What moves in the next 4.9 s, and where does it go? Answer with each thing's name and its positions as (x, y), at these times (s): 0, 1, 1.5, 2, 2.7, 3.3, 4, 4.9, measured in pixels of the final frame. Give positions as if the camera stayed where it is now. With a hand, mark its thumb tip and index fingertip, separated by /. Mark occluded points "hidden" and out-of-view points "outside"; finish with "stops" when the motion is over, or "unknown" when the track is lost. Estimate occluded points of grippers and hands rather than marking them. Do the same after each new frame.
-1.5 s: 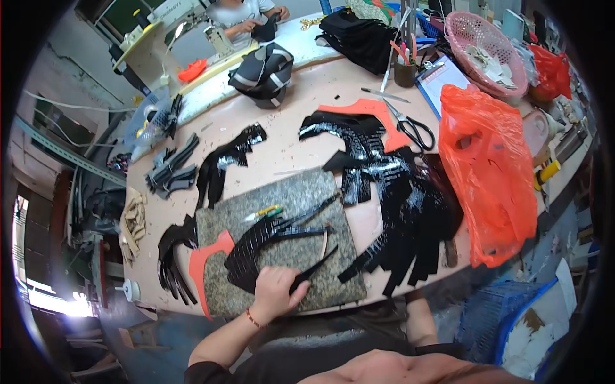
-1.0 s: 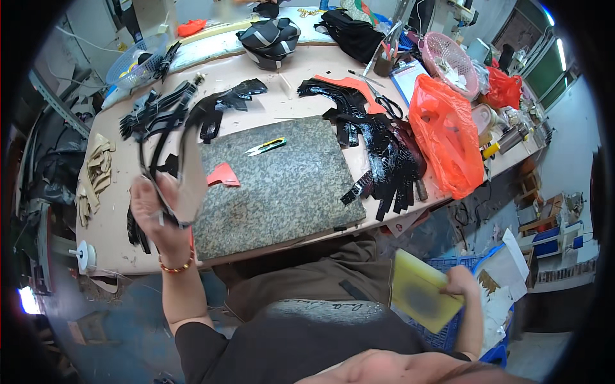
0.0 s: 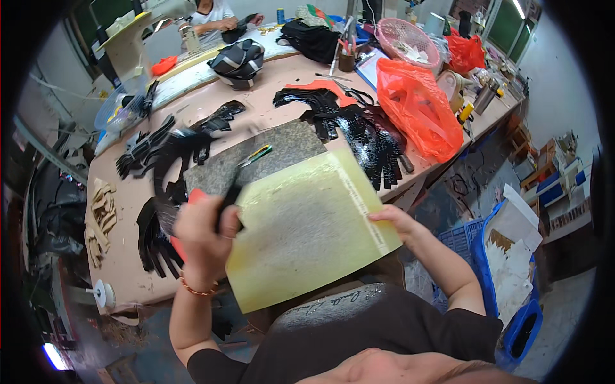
black patent shoe upper with beige lining and buckle strap: (173, 187) (218, 212) (210, 217) (212, 222) (212, 222) (224, 242) (214, 231) (214, 231)
metal hole punch: hidden hidden hidden (303, 156) (281, 222) (250, 186) (250, 188) (279, 141)
wooden-handled hammer: (405, 161) (405, 161) (405, 161) (405, 161) (405, 161) (405, 124) (401, 89) (395, 91)
large orange-red plastic bag: (418, 108) (418, 108) (429, 101) (422, 110) stops
black leather cutout with grey backing: hidden hidden hidden hidden (372, 149) (385, 114) (395, 82) (348, 138)
left hand: (232, 210)/(220, 205) (273, 227)/(267, 227) (269, 213)/(260, 204) (300, 143)/(313, 133) (280, 230)/(272, 211) (251, 193)/(243, 176) (257, 192)/(247, 181) (284, 133)/(295, 134)
right hand: (370, 216)/(359, 214) (372, 107)/(371, 105) (385, 94)/(383, 91) (330, 172)/(338, 162) (404, 159)/(407, 149) (409, 139)/(411, 132) (405, 115)/(407, 106) (393, 135)/(396, 123)

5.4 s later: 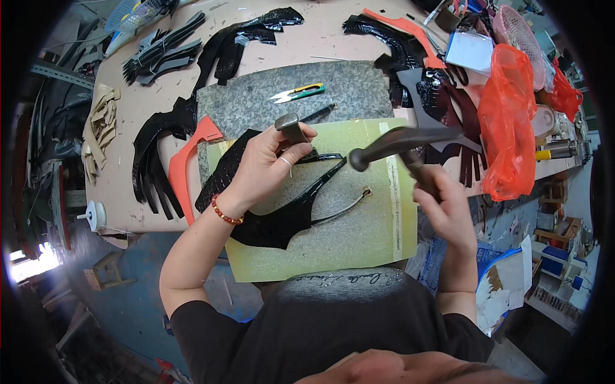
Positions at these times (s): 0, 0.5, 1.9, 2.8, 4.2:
metal hole punch: (296, 136) (287, 133) (267, 111) (297, 160) (287, 144)
wooden-handled hammer: (415, 163) (398, 176) (396, 164) (407, 183) (409, 168)
left hand: (307, 149)/(309, 139) (300, 152)/(299, 147) (278, 124)/(284, 125) (317, 172)/(311, 171) (298, 149)/(303, 147)
right hand: (416, 193)/(418, 177) (398, 199)/(402, 186) (392, 177)/(404, 169) (405, 194)/(414, 185) (404, 187)/(410, 175)

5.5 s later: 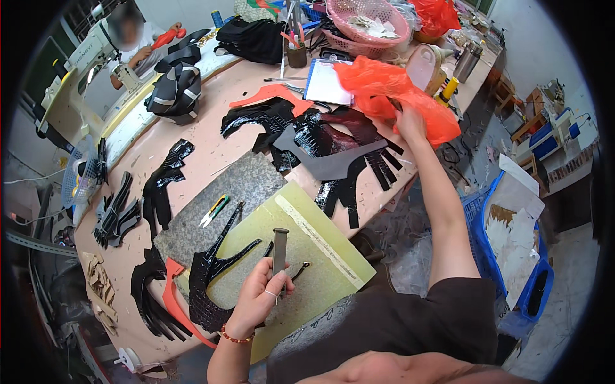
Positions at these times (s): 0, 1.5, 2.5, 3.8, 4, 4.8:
black patent shoe upper with beige lining and buckle strap: (200, 293) (203, 313) (190, 374) (270, 272) (269, 273) (276, 267)
black patent shoe upper with beige lining and buckle strap: hidden hidden (194, 372) (260, 271) (260, 275) (277, 271)
yellow-green cutting board: (283, 269) (283, 269) (309, 270) (365, 240) hidden hidden
wooden-handled hammer: (392, 108) hidden (399, 152) stops
large orange-red plastic bag: (399, 94) (363, 122) stops
left hand: (284, 274)/(287, 266) (273, 314)/(251, 293) outside/(130, 369) (228, 305)/(197, 296) (233, 308)/(201, 298) (238, 304)/(203, 300)
right hand: (398, 116)/(402, 112) (357, 103)/(361, 93) (408, 279)/(379, 261) (380, 249)/(383, 248) (358, 220)/(356, 208) (376, 238)/(374, 228)

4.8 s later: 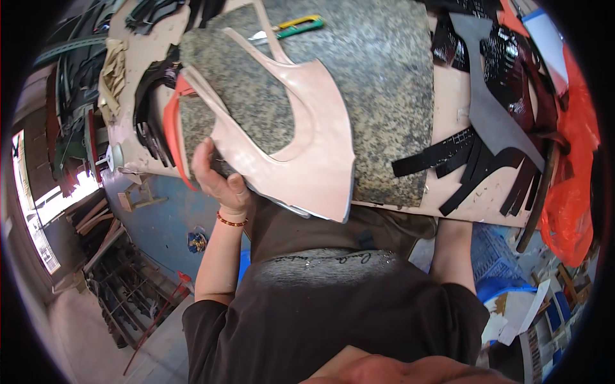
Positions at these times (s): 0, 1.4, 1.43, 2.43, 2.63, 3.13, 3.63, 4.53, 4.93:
black patent shoe upper with beige lining and buckle strap: (317, 173) (265, 244) stops
black patent shoe upper with beige lining and buckle strap: (317, 163) (258, 217) (258, 216) (289, 231) (290, 234) (297, 231) (298, 237) (149, 180) (173, 132)
left hand: (238, 178)/(201, 143) (209, 100)/(225, 75) (210, 100)/(226, 76) (276, 139)/(274, 121) (280, 143)/(279, 125) (290, 152)/(292, 116) (284, 152)/(277, 105) (202, 149)/(205, 129) (243, 127)/(242, 115)
right hand: (433, 197)/(440, 185) (249, 112)/(229, 104) (252, 112)/(232, 104) (270, 96)/(285, 101) (303, 87)/(305, 108) (309, 138)/(311, 128) (315, 148)/(318, 138) (160, 131)/(170, 115) (247, 125)/(247, 127)

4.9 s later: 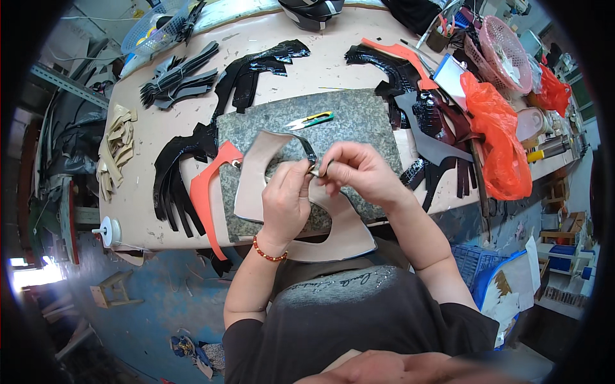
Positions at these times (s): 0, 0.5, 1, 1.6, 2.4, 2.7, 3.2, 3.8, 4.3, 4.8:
black patent shoe upper with beige lining and buckle strap: (348, 240) (348, 240) (348, 240) (348, 240) (327, 237) (339, 236) (339, 240) (339, 242) (334, 234) (335, 234)
black patent shoe upper with beige lining and buckle strap: (252, 178) (252, 181) (252, 154) (273, 145) (263, 137) stops
left hand: (309, 173)/(311, 164) (307, 185)/(312, 166) (321, 184)/(330, 173) (218, 199)/(206, 166) (248, 190)/(268, 183) (288, 185)/(296, 182) (291, 189)/(294, 185) (291, 190)/(294, 185) (268, 175)/(277, 178) (286, 191)/(283, 186)
right hand: (328, 163)/(323, 167) (320, 176)/(323, 183) (336, 164)/(336, 168) (349, 107)/(358, 96) (286, 189)/(269, 198) (311, 169)/(298, 163) (309, 179)/(304, 170) (304, 197)/(304, 194) (301, 199)/(302, 195) (304, 202)/(302, 197)

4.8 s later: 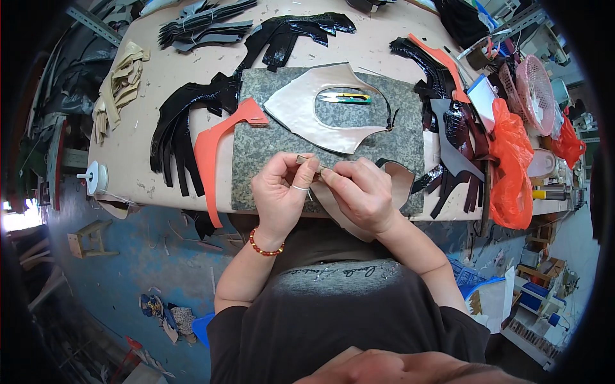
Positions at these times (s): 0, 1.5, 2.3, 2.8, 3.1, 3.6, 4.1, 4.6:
black patent shoe upper with beige lining and buckle strap: (351, 221) (351, 224) (353, 219) (358, 239) (351, 195) (369, 245) (396, 231) (350, 173)
black patent shoe upper with beige lining and buckle strap: (294, 103) (294, 103) (294, 103) (294, 103) (301, 99) (358, 228) (398, 226) (329, 153)
left hand: (313, 165)/(311, 159) (332, 188)/(347, 166) (336, 201)/(349, 194) (358, 242)/(366, 232) (319, 207)/(348, 206) (364, 155)/(372, 94) (374, 173)/(377, 161) (296, 83)/(301, 80)
right hand: (329, 181)/(331, 175) (354, 191)/(349, 191) (355, 185)/(353, 189) (393, 171)/(397, 174) (364, 119)/(370, 108) (393, 192)/(392, 143) (413, 160)/(411, 124) (485, 154)/(487, 151)

